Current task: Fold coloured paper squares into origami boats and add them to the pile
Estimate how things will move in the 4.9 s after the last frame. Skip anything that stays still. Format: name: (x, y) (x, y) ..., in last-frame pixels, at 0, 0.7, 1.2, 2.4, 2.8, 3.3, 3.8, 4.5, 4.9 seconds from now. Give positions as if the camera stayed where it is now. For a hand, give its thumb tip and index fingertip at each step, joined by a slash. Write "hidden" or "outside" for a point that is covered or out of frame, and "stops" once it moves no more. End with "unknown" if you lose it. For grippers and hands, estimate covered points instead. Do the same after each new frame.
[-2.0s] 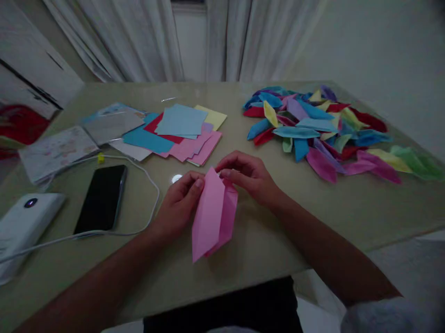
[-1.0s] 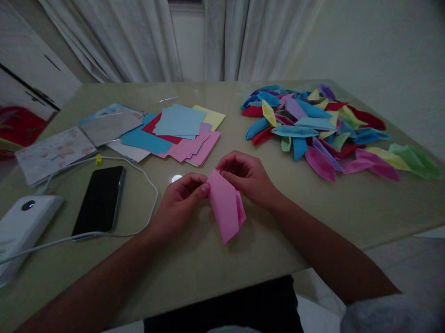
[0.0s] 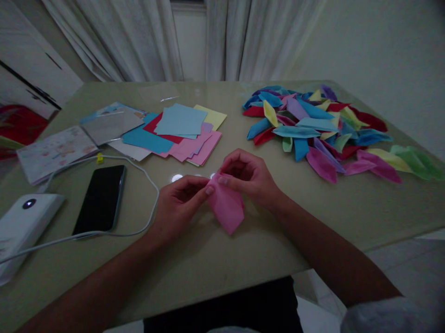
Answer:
pink origami paper boat: (226, 203) (228, 212) (228, 212) (230, 219) (229, 214) (234, 219) (232, 217) (222, 209) (223, 209)
left hand: (217, 189)/(212, 184) (212, 188)/(213, 182) (213, 190)/(214, 183) (212, 191)/(213, 182) (212, 189)/(212, 186) (222, 198)/(218, 197) (223, 196)/(217, 188) (215, 186)/(217, 186) (216, 186)/(219, 186)
right hand: (218, 183)/(223, 171) (219, 183)/(223, 177) (221, 182)/(222, 178) (219, 180)/(220, 179) (219, 179)/(221, 178) (219, 182)/(221, 182) (216, 181)/(220, 181) (217, 178)/(216, 176) (217, 178)/(217, 177)

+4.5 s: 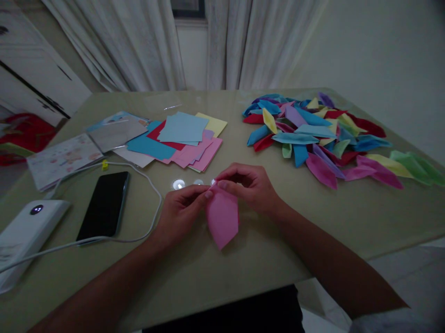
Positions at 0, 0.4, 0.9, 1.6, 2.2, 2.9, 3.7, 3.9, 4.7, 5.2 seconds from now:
pink origami paper boat: (222, 216) (223, 216) (223, 217) (218, 218) (219, 217) (221, 189) (220, 175) (220, 176) (209, 185) (212, 185)
left hand: (216, 193)/(218, 192) (217, 192)/(219, 192) (214, 193)/(218, 193) (214, 193)/(216, 197) (215, 193)/(216, 198) (219, 198)/(215, 190) (204, 185)/(198, 175) (206, 187)/(197, 185) (203, 189)/(192, 169) (199, 179)/(187, 170)
right hand: (218, 184)/(216, 182) (217, 184)/(218, 183) (218, 186)/(218, 184) (218, 183)/(219, 182) (218, 184)/(220, 185) (227, 165)/(229, 165) (236, 156)/(240, 157) (236, 155)/(240, 157) (218, 185)/(215, 182) (224, 166)/(217, 169)

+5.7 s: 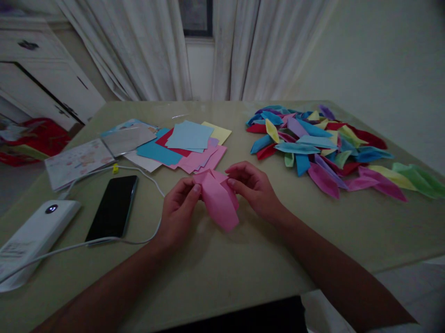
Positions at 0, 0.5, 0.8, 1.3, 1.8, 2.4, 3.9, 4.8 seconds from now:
pink origami paper boat: (218, 198) (221, 211) (218, 210) (217, 218) (217, 219) (223, 221) (226, 220) (231, 222)
left hand: (200, 185)/(202, 186) (209, 188)/(205, 183) (217, 197)/(210, 180) (218, 199)/(217, 185) (209, 194)/(217, 186) (223, 208)/(219, 190) (218, 197)/(219, 197) (219, 202)/(216, 198)
right hand: (227, 182)/(228, 176) (226, 193)/(218, 188) (226, 191)/(216, 187) (225, 190)/(220, 189) (228, 190)/(219, 190) (221, 193)/(228, 181) (224, 188)/(226, 180) (222, 190)/(222, 189)

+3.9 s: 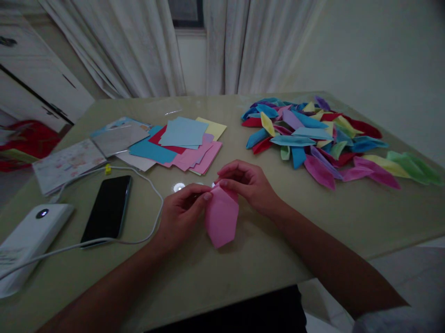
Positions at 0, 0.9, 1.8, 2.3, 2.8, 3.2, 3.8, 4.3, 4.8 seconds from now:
pink origami paper boat: (222, 216) (227, 217) (223, 221) (226, 207) (226, 182) (223, 177) (220, 175) (218, 165) (211, 169)
left hand: (213, 194)/(214, 193) (215, 198)/(211, 194) (214, 194)/(213, 195) (223, 203)/(221, 197) (222, 201)/(215, 189) (213, 190)/(206, 181) (210, 184)/(200, 169) (196, 174)/(198, 172) (198, 178)/(187, 168)
right hand: (218, 184)/(220, 175) (217, 186)/(217, 185) (215, 190)/(215, 188) (223, 172)/(225, 175) (236, 158)/(240, 160) (237, 155)/(242, 159) (233, 158)/(237, 160) (236, 158)/(236, 152) (232, 162)/(240, 159)

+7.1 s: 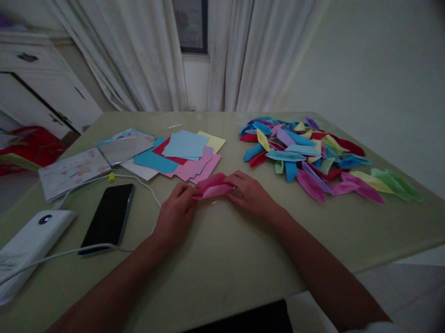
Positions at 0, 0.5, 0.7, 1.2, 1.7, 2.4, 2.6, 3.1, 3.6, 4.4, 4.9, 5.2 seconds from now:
pink origami paper boat: (213, 187) (212, 186) (211, 185) (211, 185) (214, 186) (218, 190) (218, 190) (216, 190) (215, 190) (203, 206) (207, 212) (206, 211)
left hand: (194, 200)/(202, 196) (197, 198)/(202, 195) (195, 196)/(200, 194) (198, 195)/(201, 196) (205, 197)/(204, 199) (205, 198)/(207, 197) (204, 196)/(205, 200) (204, 196)/(206, 202) (205, 195)/(203, 199) (206, 209)/(211, 197) (206, 212)/(212, 200) (205, 210)/(215, 198)
right hand: (226, 193)/(220, 183) (227, 193)/(219, 184) (228, 193)/(219, 187) (227, 190)/(222, 188) (228, 189)/(228, 186) (232, 182)/(229, 186) (231, 190)/(229, 179) (231, 182)/(231, 187) (229, 189)/(230, 183) (214, 203)/(215, 199) (212, 205)/(217, 203) (211, 208)/(218, 204)

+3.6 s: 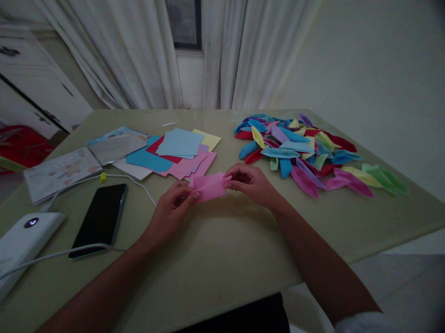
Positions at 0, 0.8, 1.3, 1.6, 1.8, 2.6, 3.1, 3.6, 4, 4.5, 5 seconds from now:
pink origami paper boat: (209, 188) (197, 204) (201, 210) (200, 210) (199, 209) (199, 201) (198, 191) (207, 182) (206, 174) (214, 176) (209, 183)
left hand: (199, 193)/(198, 197) (200, 207)/(205, 195) (201, 210)/(206, 198) (199, 209)/(209, 196) (200, 210)/(208, 201) (211, 215)/(201, 189) (197, 189)/(186, 176) (190, 185)/(189, 181) (197, 194)/(197, 185) (200, 204)/(208, 194) (195, 192)/(189, 173)
right hand: (223, 187)/(225, 181) (208, 201)/(210, 197) (206, 203)/(212, 201) (205, 206)/(212, 202) (205, 207)/(207, 204) (213, 202)/(217, 199) (221, 195)/(217, 188) (225, 176)/(231, 168) (223, 174)/(230, 166) (208, 198)/(211, 187) (225, 193)/(217, 192)

